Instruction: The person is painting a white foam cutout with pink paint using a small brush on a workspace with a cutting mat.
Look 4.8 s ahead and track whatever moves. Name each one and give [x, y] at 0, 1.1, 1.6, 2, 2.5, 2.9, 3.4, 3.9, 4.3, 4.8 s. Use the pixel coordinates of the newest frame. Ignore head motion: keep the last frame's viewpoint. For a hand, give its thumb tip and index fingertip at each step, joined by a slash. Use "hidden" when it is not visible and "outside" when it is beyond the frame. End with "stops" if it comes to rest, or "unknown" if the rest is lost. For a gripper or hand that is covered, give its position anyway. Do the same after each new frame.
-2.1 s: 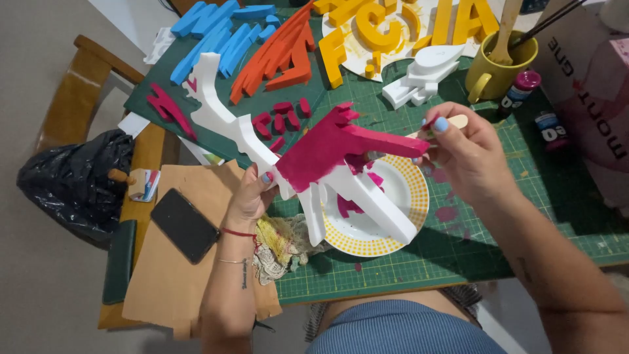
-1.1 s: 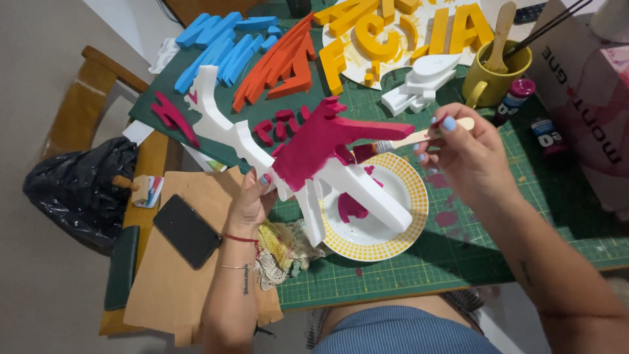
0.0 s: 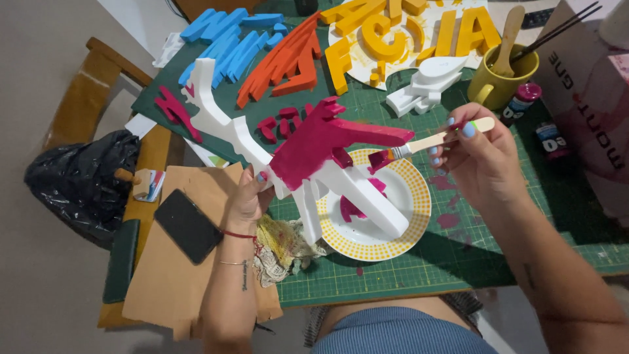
large white and pink foam cutout: [296, 163] [300, 167] [296, 167] [293, 166] [284, 165] [270, 162] [268, 160] [267, 156] [260, 154] [260, 152]
small wooden-handled paintbrush: [430, 142] [432, 148] [426, 164] [423, 166] [424, 161] [427, 159] [441, 159] [433, 165] [431, 159] [444, 158]
left hand: [269, 174]/[277, 154] [272, 175]/[278, 161] [270, 175]/[278, 159] [266, 174]/[269, 153] [259, 173]/[262, 153] [250, 173]/[250, 149] [250, 170]/[244, 145] [248, 170]/[246, 148] [241, 169]/[240, 146] [240, 167]/[242, 145]
right hand: [462, 128]/[455, 125] [454, 137]/[448, 132] [448, 146]/[442, 146] [444, 150]/[435, 151] [444, 145]/[438, 144] [448, 141]/[442, 142] [465, 137]/[458, 141] [454, 148]/[445, 147] [453, 140]/[445, 142] [472, 136]/[463, 138]

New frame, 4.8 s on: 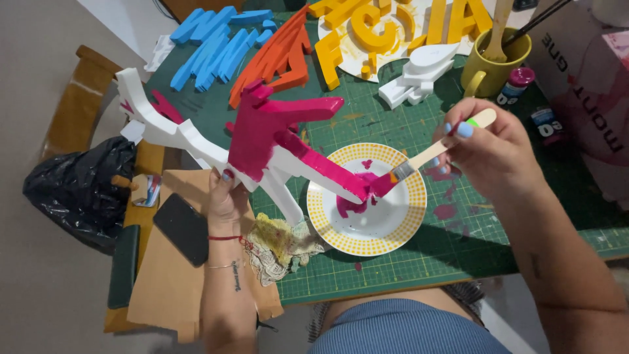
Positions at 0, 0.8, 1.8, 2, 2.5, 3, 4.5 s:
large white and pink foam cutout: [251, 154] [241, 137] [268, 127] stops
small wooden-handled paintbrush: [432, 152] [444, 129] [433, 135] [441, 141] [438, 128] [415, 141] [445, 111]
left hand: [230, 171]/[232, 149] [231, 165]/[225, 147] [247, 159]/[261, 161] [247, 157]/[261, 160] [246, 157]/[259, 161] [247, 158]/[259, 163] [245, 158]/[261, 158]
right hand: [459, 129]/[450, 132] [475, 118]/[463, 118] [439, 159]/[435, 144] [446, 169]/[444, 152] [454, 158]/[436, 136] [439, 157]/[424, 149] [473, 122]/[463, 102]

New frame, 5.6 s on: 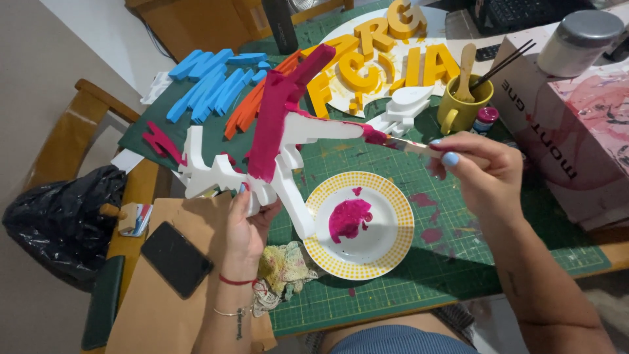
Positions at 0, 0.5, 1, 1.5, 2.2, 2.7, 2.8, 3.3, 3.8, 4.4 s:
large white and pink foam cutout: [263, 157] [261, 156] [262, 156] [253, 151] [263, 166] [270, 157] [271, 159] [275, 156] stops
small wooden-handled paintbrush: [425, 149] [388, 167] [397, 161] [397, 175] [363, 211] [373, 212] [373, 201] [373, 167] [362, 158] [380, 151]
left hand: [248, 189]/[256, 178] [246, 190]/[254, 182] [248, 189]/[258, 181] [235, 184]/[231, 178] [242, 186]/[244, 183] [246, 183]/[253, 183] [246, 183]/[253, 182] [252, 182]/[264, 181] stops
right hand: [446, 156]/[437, 146] [405, 188]/[400, 174] [416, 177]/[407, 169] [414, 184]/[404, 179] [367, 216]/[363, 209] [380, 220]/[373, 211] [386, 210]/[380, 204] [389, 188]/[379, 181] [376, 174]/[371, 175] [393, 170]/[385, 168]

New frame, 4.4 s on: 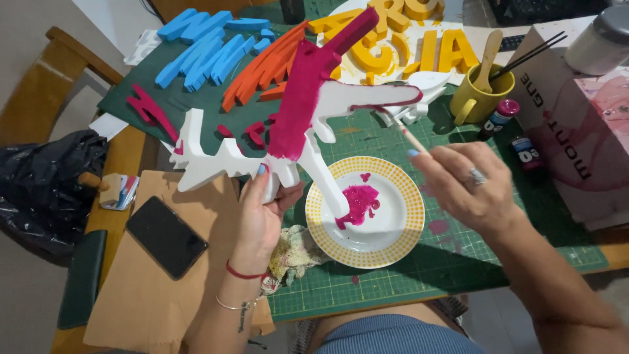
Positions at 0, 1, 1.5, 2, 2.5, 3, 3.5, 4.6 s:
small wooden-handled paintbrush: [414, 142] [438, 138] [440, 145] [390, 154] [401, 147] [398, 147] [393, 161] [381, 150]
right hand: [427, 164]/[416, 161] [447, 166]/[440, 156] [454, 180]/[443, 165] [406, 177]/[398, 167] [420, 165]/[407, 154] [415, 163]/[403, 154] [415, 178]/[403, 171] [402, 169]/[388, 161]

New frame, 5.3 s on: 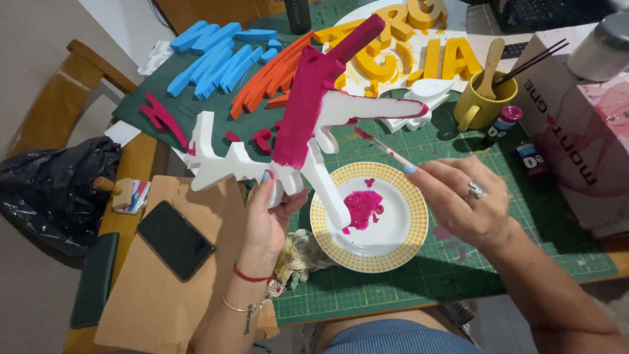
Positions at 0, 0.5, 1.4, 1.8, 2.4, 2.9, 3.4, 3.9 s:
small wooden-handled paintbrush: [398, 158] [404, 161] [377, 155] [384, 158] [393, 159] [373, 149] [380, 152] [381, 151]
right hand: [422, 181]/[410, 176] [427, 212]/[415, 175] [398, 171]/[385, 167] [404, 174]/[390, 170] [416, 175]/[405, 160] [393, 163]/[387, 152] [416, 163]/[406, 156] [421, 161]/[407, 153]

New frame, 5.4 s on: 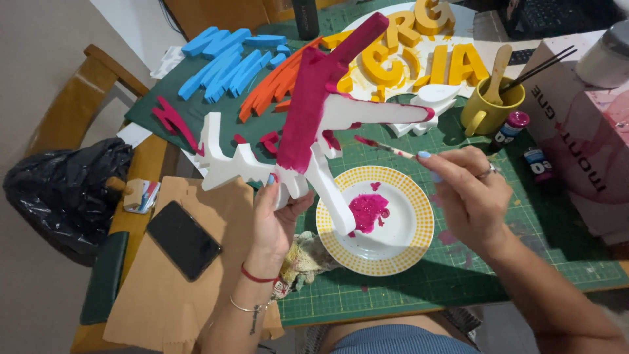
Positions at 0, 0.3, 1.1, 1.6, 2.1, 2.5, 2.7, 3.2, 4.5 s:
large white and pink foam cutout: [296, 148] [300, 152] [298, 152] [294, 147] [301, 139] [308, 143] [309, 147] [316, 157] [308, 163]
small wooden-handled paintbrush: [408, 155] [391, 159] [398, 168] [406, 168] [418, 164] [433, 162] [420, 178] [379, 186] [393, 212]
left hand: [278, 181]/[289, 171] [272, 177]/[290, 174] [272, 177]/[289, 174] [269, 177]/[287, 171] [278, 180]/[283, 169] [284, 183]/[280, 168] [284, 185]/[279, 169] [289, 191]/[286, 189] [277, 190]/[274, 178]
right hand: [441, 168]/[427, 158] [420, 166]/[404, 160] [427, 178]/[413, 170] [432, 179]/[419, 167] [440, 179]/[429, 165] [454, 193]/[446, 167] [439, 197]/[432, 198] [393, 205]/[384, 204] [401, 225]/[395, 215]

